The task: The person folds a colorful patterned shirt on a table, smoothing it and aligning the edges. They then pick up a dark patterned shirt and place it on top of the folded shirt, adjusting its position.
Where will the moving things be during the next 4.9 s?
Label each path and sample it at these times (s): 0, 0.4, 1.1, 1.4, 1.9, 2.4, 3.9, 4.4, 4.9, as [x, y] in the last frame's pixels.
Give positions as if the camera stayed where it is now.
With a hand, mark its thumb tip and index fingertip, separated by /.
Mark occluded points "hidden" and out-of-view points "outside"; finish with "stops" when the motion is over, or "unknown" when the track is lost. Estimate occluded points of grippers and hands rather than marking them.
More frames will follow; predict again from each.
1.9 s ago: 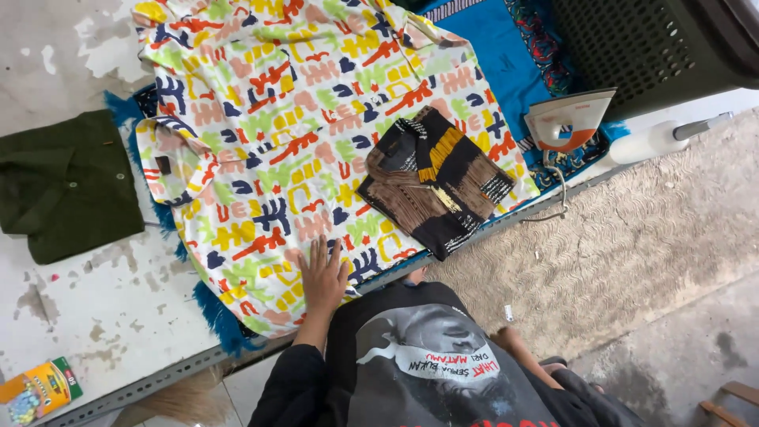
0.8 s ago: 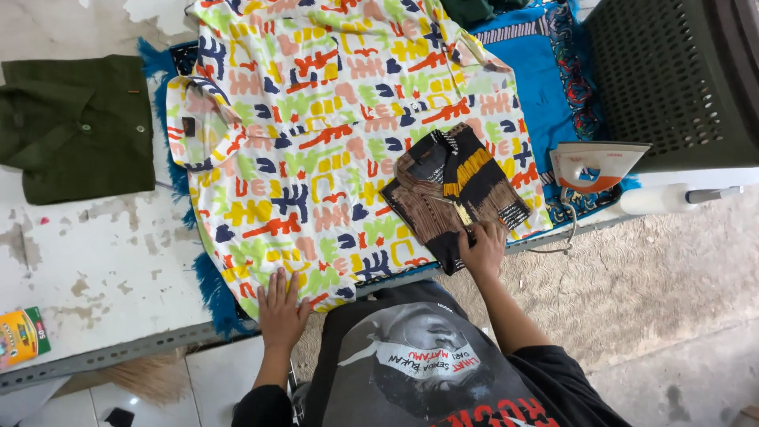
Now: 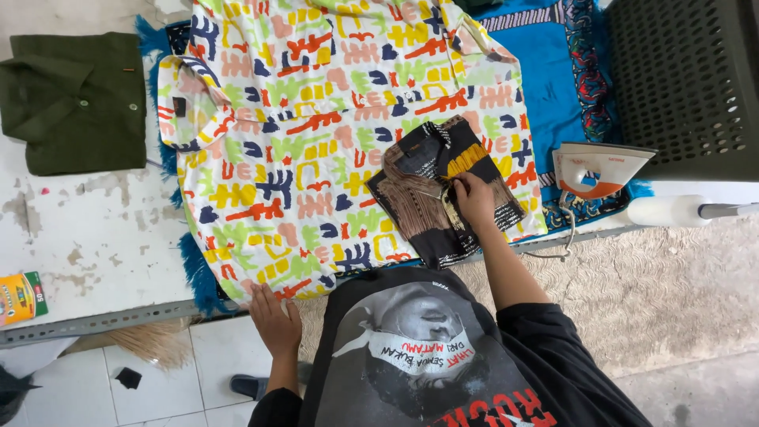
left hand: [290, 298]/[264, 284] [294, 281]/[273, 260] [288, 267]/[261, 255] [287, 268]/[261, 255] [285, 270]/[262, 258] outside [263, 299]/[242, 306] [267, 296]/[271, 303] [250, 310]/[246, 306]
right hand: [457, 180]/[456, 177] [455, 196]/[457, 190] [458, 197]/[458, 185] [449, 205]/[458, 186] [416, 264]/[409, 245] [532, 251]/[516, 235] [509, 235]/[526, 224] [538, 232]/[540, 242] [529, 229]/[540, 228]

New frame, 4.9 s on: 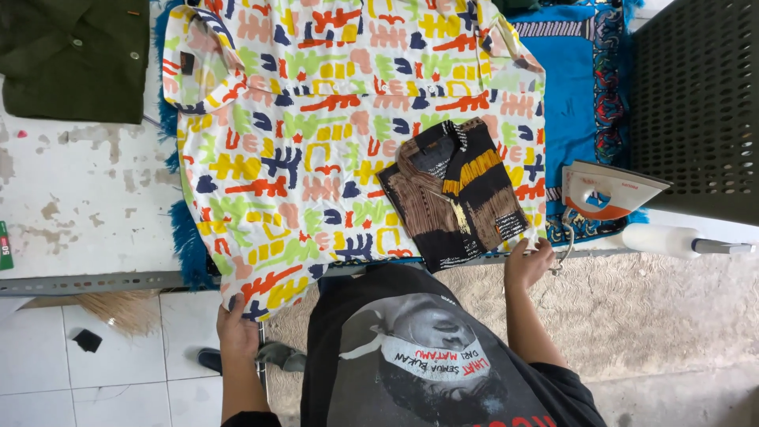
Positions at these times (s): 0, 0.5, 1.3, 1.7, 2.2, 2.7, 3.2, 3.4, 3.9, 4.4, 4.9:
left hand: [241, 292]/[235, 287] [235, 314]/[212, 320] [220, 326]/[216, 336] [231, 333]/[232, 331] [248, 338]/[248, 338] [259, 331]/[260, 328] [264, 331]/[266, 331] [264, 331]/[265, 330] [268, 329]/[268, 328] [271, 326]/[270, 326] [269, 318]/[269, 318]
right hand: [528, 241]/[538, 241] [474, 234]/[489, 218] [469, 236]/[486, 214] [471, 223]/[478, 215] [464, 193]/[462, 189] [475, 189]/[469, 183] [462, 193]/[457, 187] [461, 193]/[455, 187] [468, 186]/[462, 182] [485, 194]/[476, 191] [452, 199]/[456, 194]

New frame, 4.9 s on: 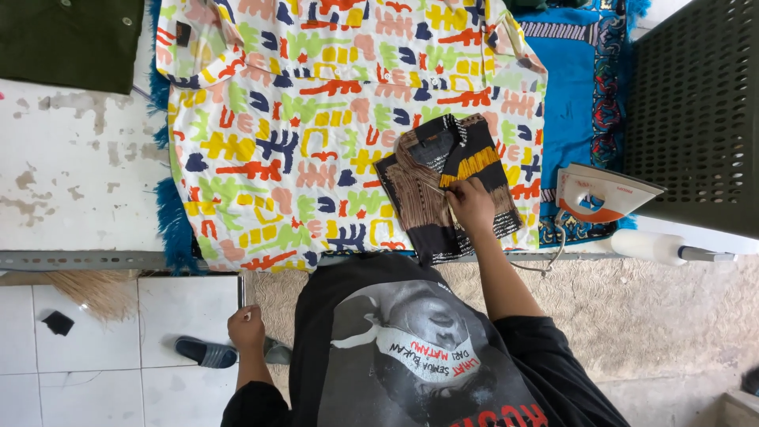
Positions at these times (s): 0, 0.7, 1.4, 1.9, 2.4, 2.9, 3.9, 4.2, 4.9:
left hand: [255, 304]/[255, 304] [253, 308]/[254, 307] [211, 277]/[204, 273] [362, 183]/[369, 177] [435, 184]/[441, 178] [437, 190]/[439, 190] [426, 176]/[431, 167] [426, 189]/[446, 177] [432, 199]/[444, 183]
right hand: [449, 193]/[453, 188] [473, 193]/[472, 189] [473, 194]/[474, 190] [469, 192]/[473, 186] [467, 192]/[472, 184] [465, 193]/[469, 185] [439, 226]/[442, 208] [437, 227]/[444, 204] [444, 210]/[446, 196]

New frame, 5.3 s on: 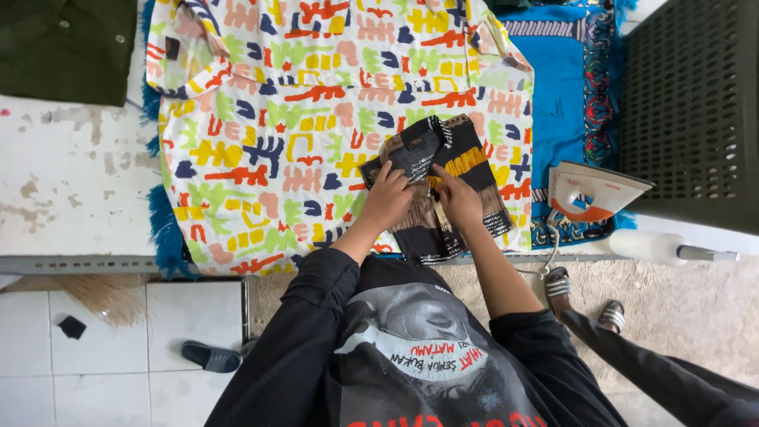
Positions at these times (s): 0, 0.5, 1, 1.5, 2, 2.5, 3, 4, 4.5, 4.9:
left hand: [413, 194]/[413, 190] [410, 195]/[411, 187] [413, 205]/[411, 181] [410, 206]/[411, 180] [422, 219]/[417, 186] [424, 221]/[416, 180] [421, 223]/[418, 183] [439, 222]/[432, 195] [443, 220]/[436, 203] [444, 230]/[438, 202]
right hand: [442, 187]/[434, 168] [443, 176]/[443, 173] [459, 187]/[452, 178] [429, 200]/[424, 181] [440, 203]/[430, 181] [442, 202]/[421, 187] [454, 189]/[431, 178] [446, 179]/[438, 180] [449, 185]/[440, 178] [442, 185]/[435, 182]

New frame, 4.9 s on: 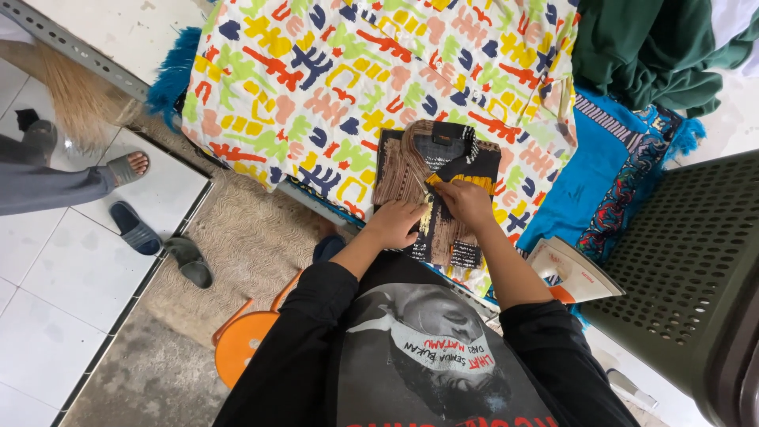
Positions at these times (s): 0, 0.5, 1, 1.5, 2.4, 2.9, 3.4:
left hand: [418, 232]/[428, 205] [420, 227]/[428, 208] [421, 211]/[420, 204] [428, 188]/[429, 184] [435, 186]/[429, 177] stops

